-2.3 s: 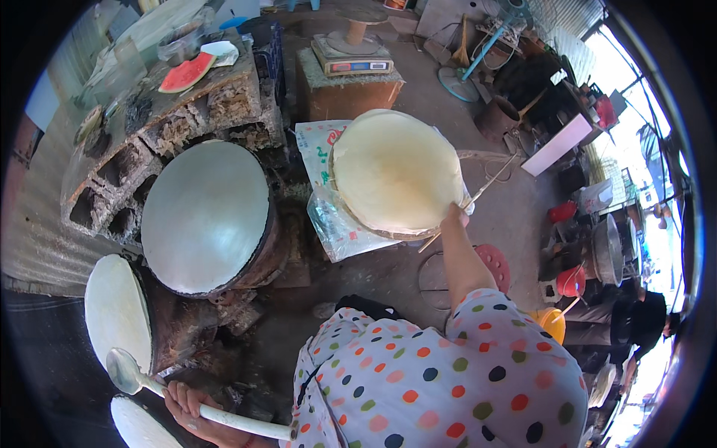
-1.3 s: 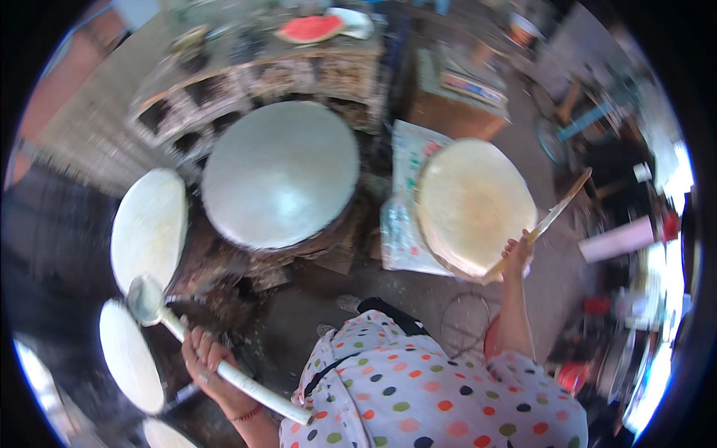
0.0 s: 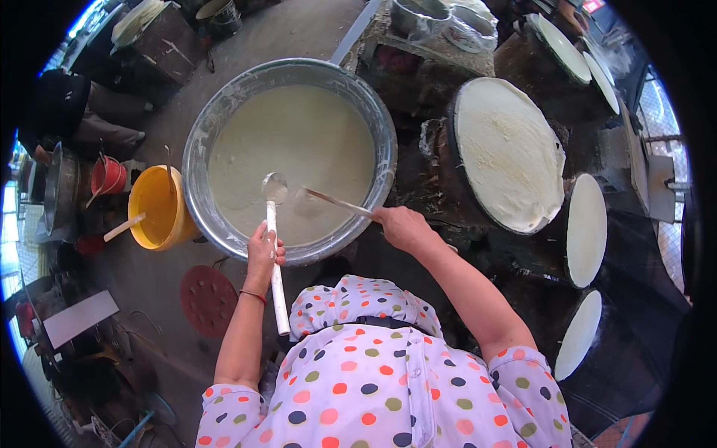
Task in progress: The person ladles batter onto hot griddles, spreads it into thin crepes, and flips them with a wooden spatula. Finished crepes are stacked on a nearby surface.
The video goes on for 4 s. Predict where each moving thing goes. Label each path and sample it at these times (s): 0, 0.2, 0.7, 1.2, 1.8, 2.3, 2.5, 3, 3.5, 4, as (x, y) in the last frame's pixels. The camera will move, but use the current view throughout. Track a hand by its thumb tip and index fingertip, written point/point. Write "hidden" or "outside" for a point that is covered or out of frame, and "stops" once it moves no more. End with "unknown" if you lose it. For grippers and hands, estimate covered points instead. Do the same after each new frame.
metal ladle with long white handle: (273, 249) (278, 245) (292, 233) (177, 157) (522, 202) outside outside outside outside outside
long flat wooden spatula: (370, 214) (365, 226) (379, 217) (331, 92) (529, 265) outside outside outside outside outside
left hand: (273, 231)/(267, 220) (279, 231)/(272, 218) (285, 209)/(289, 216) (158, 122)/(173, 97) (525, 180)/(524, 199) outside outside outside outside outside
right hand: (387, 225)/(377, 221) (384, 229)/(374, 225) (398, 226)/(382, 224) (382, 144)/(366, 114) (505, 307)/(522, 302) (373, 445)/outside outside outside outside outside

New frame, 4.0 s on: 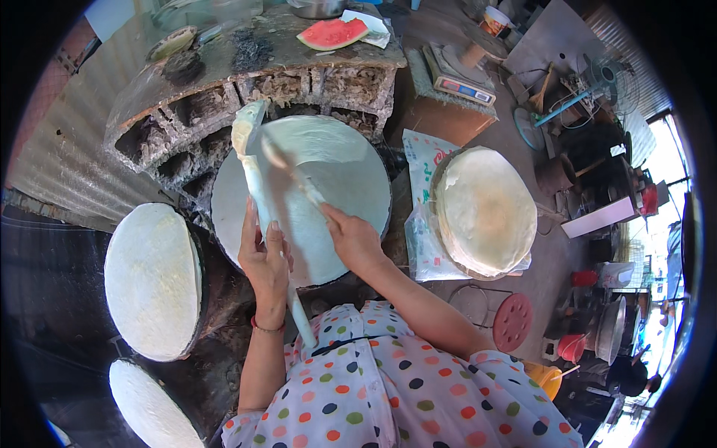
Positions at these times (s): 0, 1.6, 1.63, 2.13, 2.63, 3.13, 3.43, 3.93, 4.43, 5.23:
metal ladle with long white handle: (267, 222) (234, 304) (235, 306) (259, 337) (274, 351) (280, 357) (287, 358) (290, 351) (255, 408) (252, 420)
long flat wooden spatula: (317, 199) (310, 196) (319, 177) (317, 150) (290, 169) (292, 205) (293, 190) (351, 214) (274, 286) (296, 309)
left hand: (275, 226)/(253, 200) (244, 291)/(235, 278) (245, 295)/(235, 282) (265, 324)/(247, 314) (284, 336)/(264, 327) (291, 344)/(270, 334) (297, 345)/(278, 334) (302, 340)/(280, 326) (265, 402)/(244, 382) (258, 419)/(241, 393)
right hand: (333, 227)/(330, 208) (348, 198)/(339, 188) (353, 192)/(345, 181) (337, 156)/(327, 147) (315, 171)/(302, 167) (327, 191)/(312, 190) (336, 185)/(320, 182) (384, 214)/(367, 207) (283, 301)/(277, 284) (310, 325)/(310, 322)

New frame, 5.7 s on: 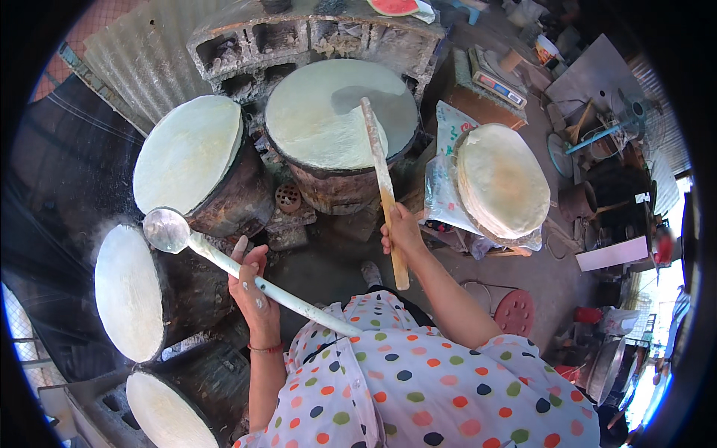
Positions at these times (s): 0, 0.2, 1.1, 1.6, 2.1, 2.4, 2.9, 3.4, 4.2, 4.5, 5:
metal ladle with long white handle: (242, 273) (249, 267) (273, 250) (275, 236) (275, 250) (272, 247) (274, 243) (265, 244) (303, 163) (349, 171) (337, 185)
long flat wooden spatula: (385, 190) (367, 185) (404, 153) (402, 153) (399, 96) (422, 112) (394, 140) (380, 134) (405, 150) (356, 165) (387, 121)
left hand: (251, 265)/(246, 244) (260, 259)/(256, 237) (282, 235)/(273, 219) (288, 222)/(272, 207) (278, 235)/(276, 225) (275, 231)/(274, 221) (281, 226)/(268, 213) (278, 231)/(262, 215) (307, 143)/(289, 134) (350, 155)/(331, 144) (312, 151)/(322, 158)
right hand: (389, 209)/(380, 214) (373, 209)/(370, 216) (424, 178)/(421, 184) (425, 170)/(426, 173) (417, 108)/(416, 115) (434, 134)/(429, 124) (397, 146)/(394, 135) (386, 150)/(383, 137) (419, 170)/(412, 156) (368, 178)/(363, 164) (415, 138)/(403, 123)

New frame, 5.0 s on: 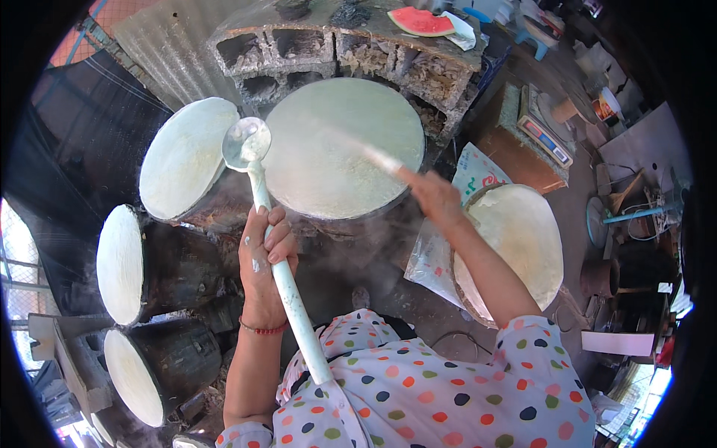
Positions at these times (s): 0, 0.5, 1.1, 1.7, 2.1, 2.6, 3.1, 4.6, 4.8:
metal ladle with long white handle: (274, 249) (242, 269) (152, 348) outside outside outside outside outside outside
long flat wooden spatula: (389, 164) (406, 203) (219, 249) (175, 314) (180, 283) (163, 348) (183, 427) (50, 359) outside
round cooked crepe: hidden outside outside outside outside outside outside (122, 431) outside
left hand: (258, 207)/(264, 218) (224, 240)/(223, 235) (135, 337)/(133, 337) outside outside outside outside outside outside
right hand: (416, 190)/(407, 170) (404, 230)/(407, 211) (215, 263)/(229, 279) (175, 357)/(178, 360) (172, 320)/(175, 324) (167, 371)/(173, 373) (203, 447)/(201, 446) (76, 380)/(72, 357) outside

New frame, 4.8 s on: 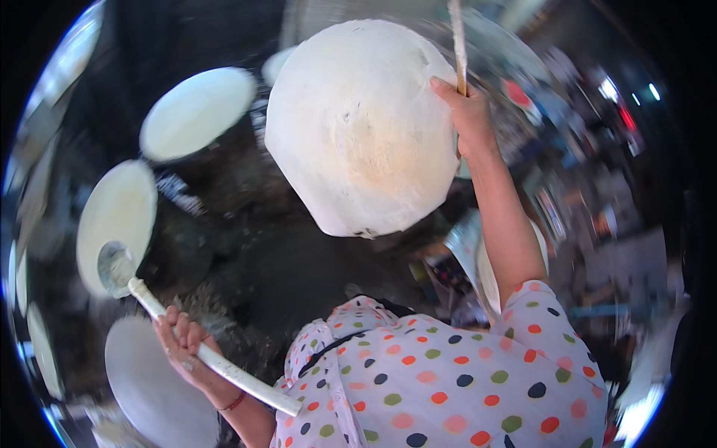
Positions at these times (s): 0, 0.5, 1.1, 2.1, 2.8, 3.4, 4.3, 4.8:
metal ladle with long white handle: (185, 338) (167, 306) (149, 279) (164, 404) outside outside outside outside
long flat wooden spatula: (460, 65) (547, 278) (517, 276) (153, 257) outside outside hidden outside
round cooked crepe: (362, 129) (507, 210) (472, 223) hidden hidden hidden hidden hidden
left hand: (157, 320)/(164, 316) (144, 277)/(151, 270) (133, 243)/(140, 239) (142, 399)/(142, 392) outside outside unknown
right hand: (432, 83)/(430, 85) (537, 262)/(534, 268) (503, 269)/(501, 272) (208, 267)/(199, 266) outside outside unknown

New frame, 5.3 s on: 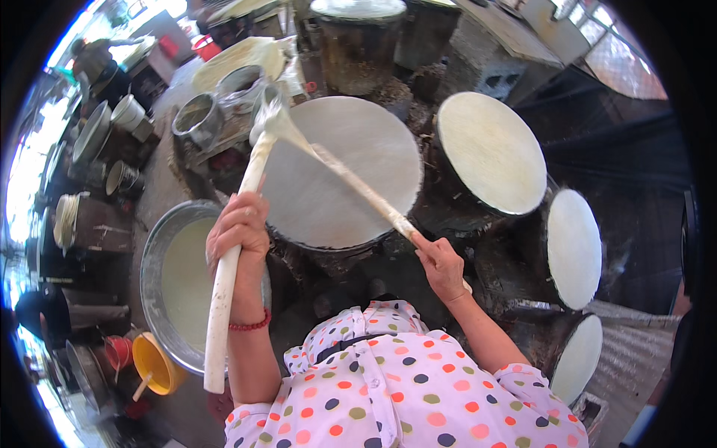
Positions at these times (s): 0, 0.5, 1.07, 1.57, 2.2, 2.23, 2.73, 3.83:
metal ladle with long white handle: (234, 235) (361, 195) (294, 134) (279, 157) (260, 181) (258, 182) (239, 202) (223, 253)
long flat wooden spatula: (390, 213) (435, 210) (402, 203) (366, 185) (379, 171) (394, 177) (366, 163) (325, 172)
left hand: (230, 198)/(236, 198) (370, 184)/(365, 160) (298, 137)/(294, 105) (281, 185)/(271, 153) (263, 188)/(250, 162) (262, 190)/(250, 164) (240, 206)/(229, 185) (226, 253)/(211, 241)
right hand: (417, 252)/(416, 231) (442, 245)/(445, 227) (405, 234)/(410, 220) (375, 211)/(380, 194) (384, 204)/(387, 188) (389, 202)/(392, 187) (385, 197)/(380, 178) (367, 178)/(357, 167)

